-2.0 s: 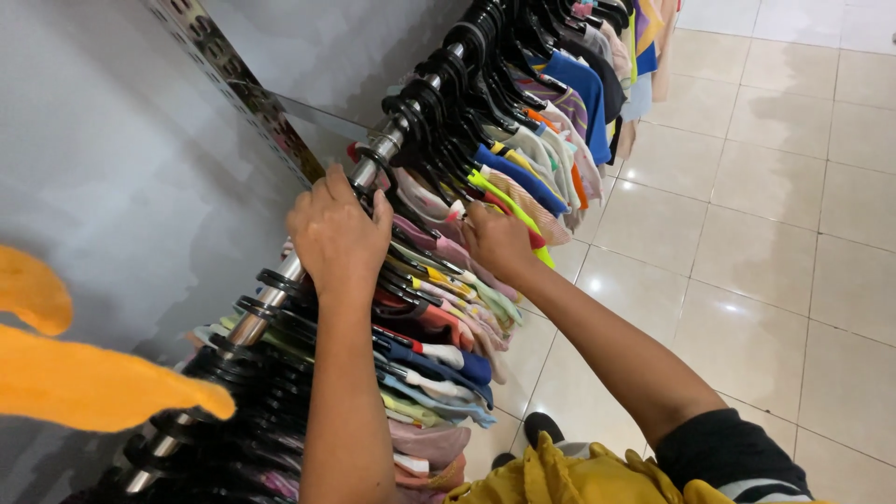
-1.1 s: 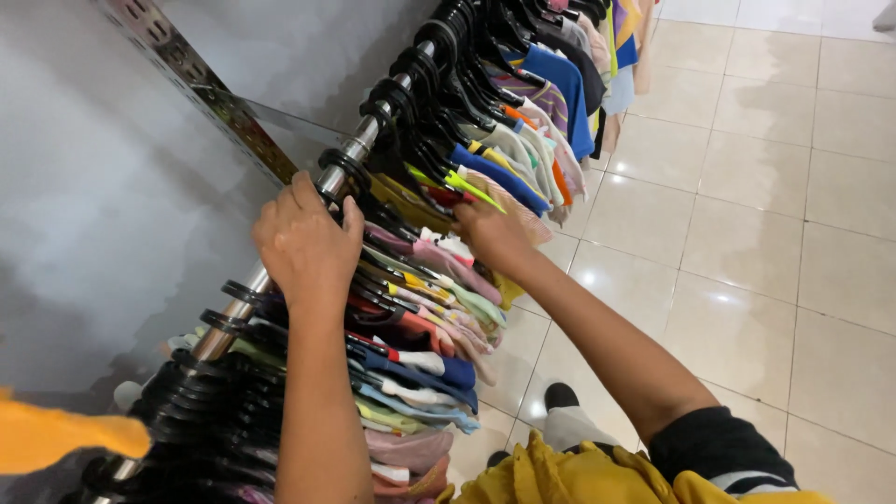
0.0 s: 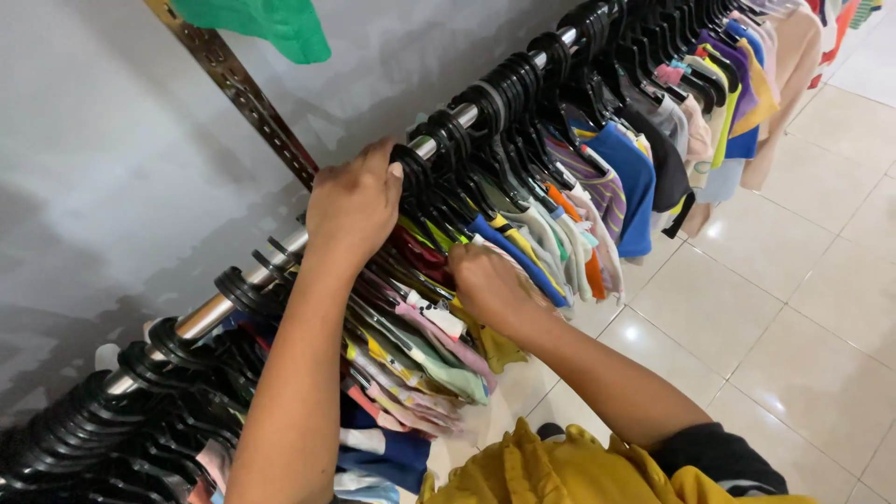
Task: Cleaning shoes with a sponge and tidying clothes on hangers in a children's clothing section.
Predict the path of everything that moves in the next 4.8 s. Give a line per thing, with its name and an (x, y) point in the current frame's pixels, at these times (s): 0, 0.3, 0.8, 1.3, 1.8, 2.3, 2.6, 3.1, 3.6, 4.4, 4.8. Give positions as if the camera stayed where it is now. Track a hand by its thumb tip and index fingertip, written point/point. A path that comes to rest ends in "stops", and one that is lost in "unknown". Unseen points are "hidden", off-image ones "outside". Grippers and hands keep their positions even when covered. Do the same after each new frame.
red garment on hanger: (424, 258) (419, 259) (463, 313) (473, 330) stops
neon yellow garment on hanger: (437, 235) (442, 238) (444, 249) (482, 322) stops
peach striped garment on hanger: (515, 272) (515, 272) (515, 272) (469, 266) (490, 312) stops
blue garment on hanger: (519, 259) (519, 259) (519, 259) (519, 259) (467, 238) (465, 276) (488, 293) stops
yellow black-trimmed garment on hanger: (521, 242) (521, 242) (521, 242) (521, 242) (521, 242) (521, 242) (478, 251) (478, 270) (490, 280) stops
gray garment on hanger: (539, 235) (539, 235) (539, 235) (539, 235) (539, 235) (539, 235) (539, 235) (539, 235) (487, 248) (483, 251) (514, 281)
pale green-trimmed garment on hanger: (559, 238) (559, 238) (559, 238) (559, 238) (559, 238) (559, 238) (559, 238) (559, 238) (559, 238) (559, 238) (522, 236)
left hand: (399, 166)/(393, 137) (413, 175)/(378, 152) (412, 179)/(381, 150) (413, 184)/(375, 147) (414, 182)/(376, 160) (421, 181)/(386, 143) (420, 182)/(383, 146) (419, 181)/(385, 144) (419, 182)/(383, 145) (427, 171)/(383, 126) (500, 122)/(474, 90)
right hand: (465, 274)/(463, 265) (445, 274)/(455, 261) (460, 286)/(466, 267) (470, 291)/(474, 264) (479, 278)/(482, 260) (472, 299)/(472, 274) (505, 256)/(508, 236) (491, 267)/(490, 249) (496, 237)/(498, 214) (481, 263)/(480, 242) (535, 241)/(535, 222)

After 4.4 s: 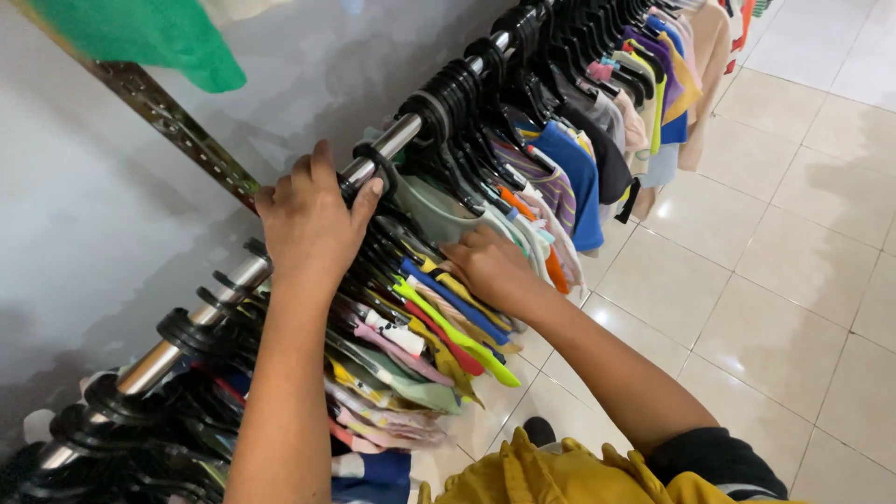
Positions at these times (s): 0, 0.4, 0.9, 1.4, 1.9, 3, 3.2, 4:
gray garment on hanger: (445, 258) (480, 283) stops
pale green-trimmed garment on hanger: (448, 214) (487, 237) (509, 242) (489, 262) stops
white orange-trimmed garment on hanger: (524, 241) (524, 241) (527, 248) (546, 303) (513, 261) stops
light blue garment on hanger: (518, 224) (518, 224) (518, 224) (514, 205) (495, 199) (490, 188) (482, 190) (477, 194)
left hand: (379, 184)/(328, 143) (447, 128)/(418, 99) (439, 141)/(401, 137) (438, 139)/(405, 110) (420, 151)/(401, 117) (424, 125)/(389, 71) (424, 125)/(415, 90) (433, 120)/(415, 95)
right hand: (445, 270)/(442, 249) (495, 241)/(493, 223) (504, 243)/(505, 235) (497, 223)/(503, 193) (497, 213)/(498, 203) (508, 211)/(514, 202) (495, 213)/(504, 201) (469, 218)/(481, 202)

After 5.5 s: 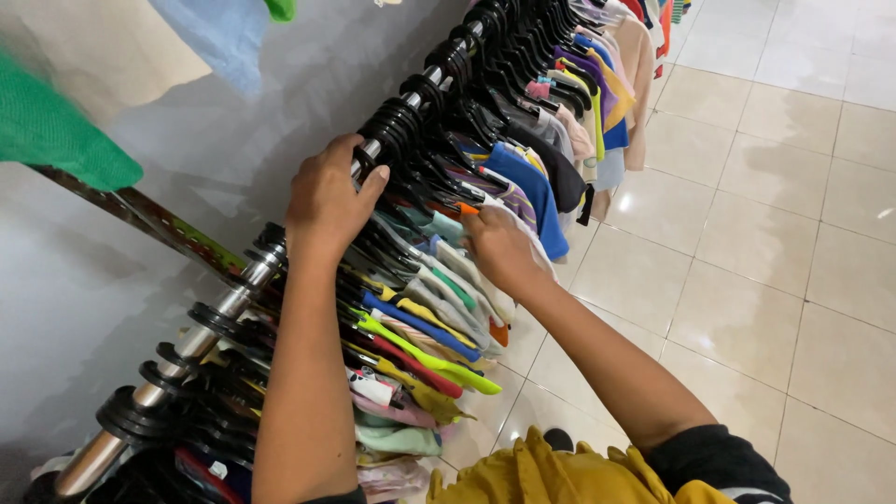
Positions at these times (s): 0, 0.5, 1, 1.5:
light blue garment on hanger: (445, 228) (446, 250) (457, 270) (457, 270)
orange garment on hanger: (466, 213) (449, 221) (452, 237) (484, 277)
left hand: (384, 171)/(354, 137) (377, 168)/(353, 130) (366, 164)/(341, 137) (379, 160)/(346, 136)
right hand: (463, 240)/(464, 224) (466, 262)/(461, 247) (476, 233)/(476, 218) (474, 231)/(477, 223)

